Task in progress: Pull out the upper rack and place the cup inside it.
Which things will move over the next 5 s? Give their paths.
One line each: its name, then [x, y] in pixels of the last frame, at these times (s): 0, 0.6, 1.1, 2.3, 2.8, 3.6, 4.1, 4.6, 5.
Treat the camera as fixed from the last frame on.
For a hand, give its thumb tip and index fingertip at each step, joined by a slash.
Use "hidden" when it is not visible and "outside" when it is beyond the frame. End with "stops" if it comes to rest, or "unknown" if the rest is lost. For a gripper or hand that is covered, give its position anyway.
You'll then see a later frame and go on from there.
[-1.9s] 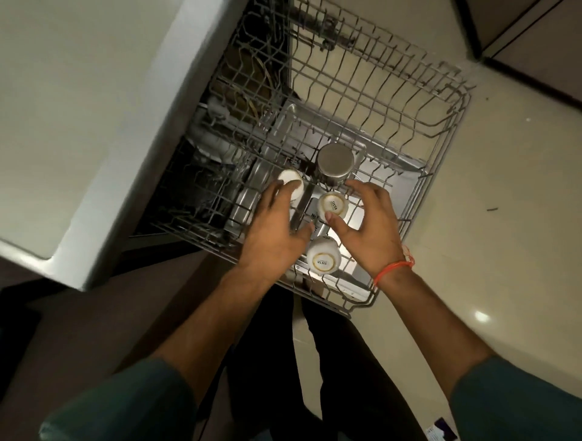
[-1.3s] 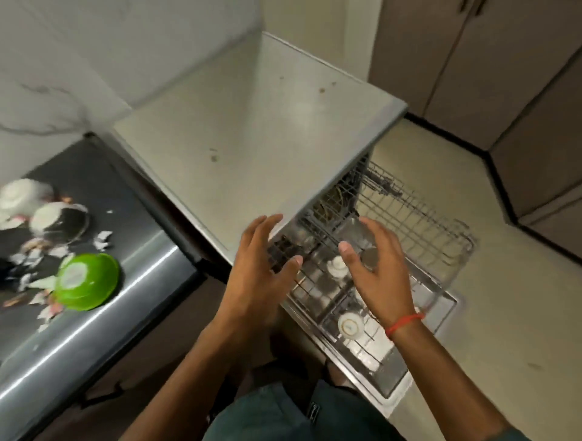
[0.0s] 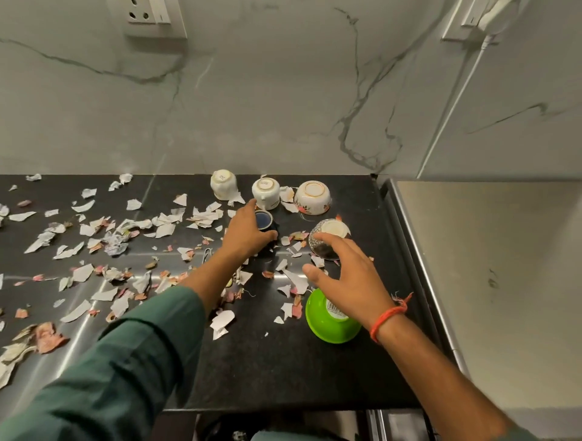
dark blue mug: [264, 224] [284, 231] [327, 230] outside outside outside outside outside outside
white teacup with gold ring: [266, 192] [266, 192] [264, 189] [532, 394] outside outside outside outside outside
left hand: [278, 235]/[256, 201] [301, 239]/[282, 185] [271, 194]/[256, 176] [556, 427]/[532, 367] outside outside outside outside outside
right hand: [306, 266]/[311, 235] [275, 260]/[299, 206] [302, 253]/[327, 222] outside outside outside outside outside outside/[503, 437]

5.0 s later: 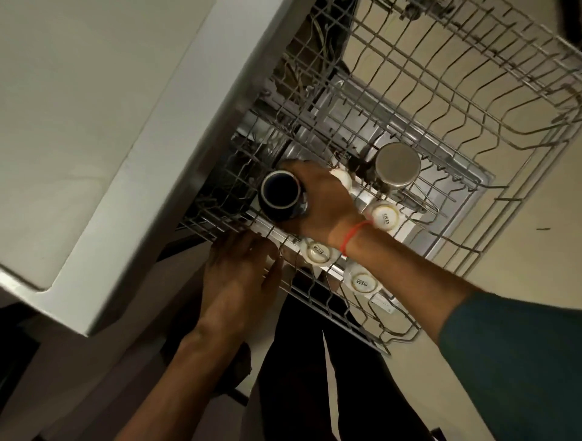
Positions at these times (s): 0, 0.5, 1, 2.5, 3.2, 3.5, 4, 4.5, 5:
dark blue mug: [282, 195] [273, 211] [272, 219] [279, 219] stops
left hand: [274, 258]/[269, 258] [282, 258]/[278, 256] [283, 259]/[280, 249] unknown
right hand: [273, 223]/[278, 172] [287, 231]/[268, 186] [288, 236]/[265, 187] unknown

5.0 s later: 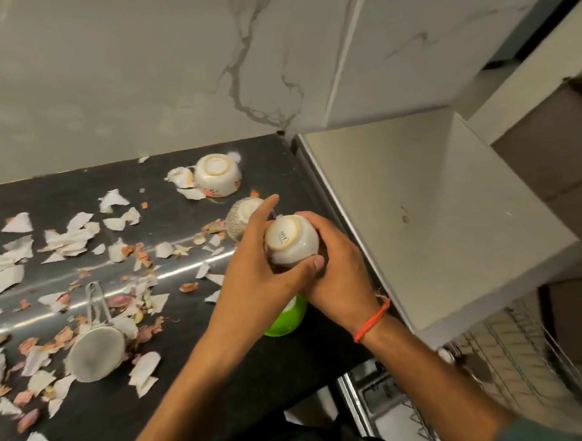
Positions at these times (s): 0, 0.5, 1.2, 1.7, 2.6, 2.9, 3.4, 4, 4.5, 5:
white teacup with orange motif: [291, 240] [465, 332] [490, 373] [421, 320] [422, 326] [429, 321] [419, 321] stops
left hand: [322, 265]/[283, 197] [484, 378]/[476, 292] [512, 397]/[496, 359] [432, 333]/[422, 313] [425, 339]/[424, 315] [436, 338]/[426, 312] [420, 325]/[402, 301] [426, 334]/[415, 311] [421, 336]/[419, 302] [421, 326]/[413, 301]
right hand: [279, 265]/[294, 217] [442, 342]/[480, 310] [484, 385]/[487, 358] [449, 380]/[451, 364] [451, 374]/[453, 359] [450, 372]/[457, 356] [451, 373]/[457, 358] [449, 380]/[455, 365] stops

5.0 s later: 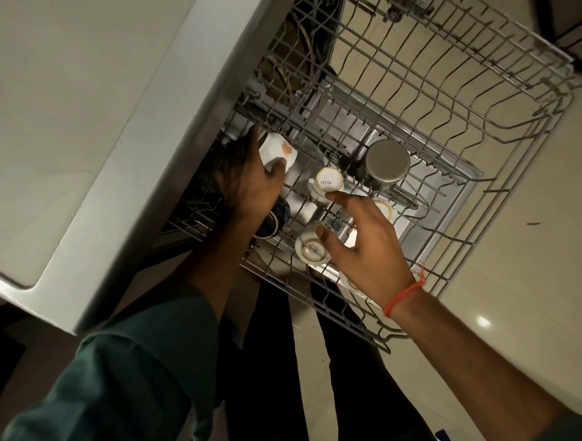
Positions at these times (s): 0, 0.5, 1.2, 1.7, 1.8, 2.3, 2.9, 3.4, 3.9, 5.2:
left hand: [280, 159]/[253, 126] [301, 163]/[271, 137] [295, 170]/[266, 132] [299, 178]/[260, 138] [284, 172]/[246, 139] [298, 156]/[270, 149] [300, 167]/[268, 139] [298, 169]/[260, 130] [314, 218]/[261, 151] outside
right hand: [322, 229]/[330, 194] [319, 246]/[326, 214] [313, 245]/[319, 211] [309, 224]/[321, 182] [307, 223]/[319, 181] [317, 249]/[324, 212] [310, 247]/[319, 209] [305, 241]/[313, 200] [335, 182]/[358, 122] unknown

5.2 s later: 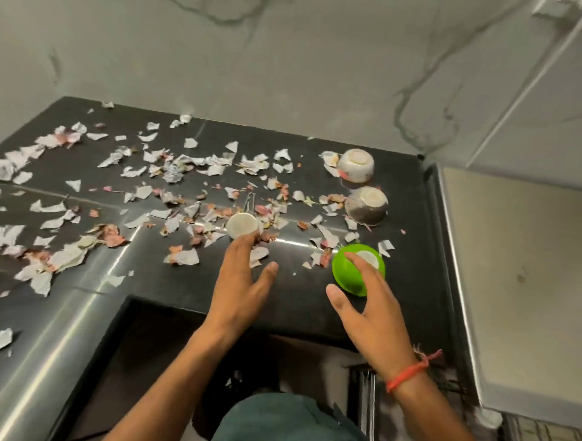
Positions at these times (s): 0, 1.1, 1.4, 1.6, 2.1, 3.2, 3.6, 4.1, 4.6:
small steel cup with wire handle: [242, 225] [333, 261] [391, 297] [442, 334] outside outside outside [531, 414] [535, 419]
left hand: [274, 264]/[260, 231] [341, 297]/[353, 220] [378, 332]/[421, 272] [412, 358]/[454, 307] outside outside outside outside outside
right hand: [329, 287]/[343, 252] [385, 236]/[387, 232] [468, 319]/[447, 308] [519, 394]/[489, 376] outside outside outside outside outside

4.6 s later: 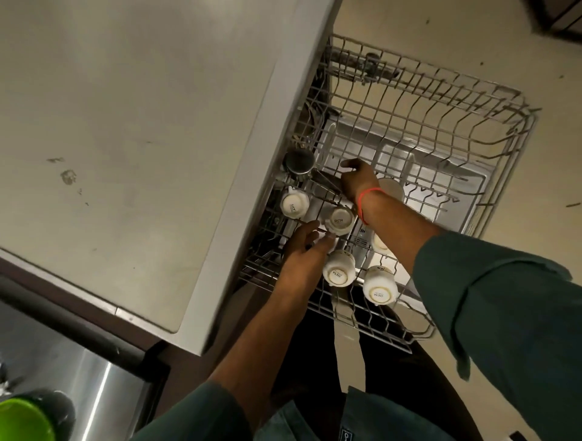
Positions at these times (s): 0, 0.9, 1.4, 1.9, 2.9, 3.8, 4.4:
green plastic bowl: [24, 422] [24, 422] [24, 422] [28, 426] outside [13, 392] [85, 354]
left hand: [334, 234]/[323, 220] [227, 398]/[179, 328] outside outside outside outside outside
right hand: [343, 176]/[340, 167] [255, 318]/[246, 270] outside outside outside outside outside/[1, 374]

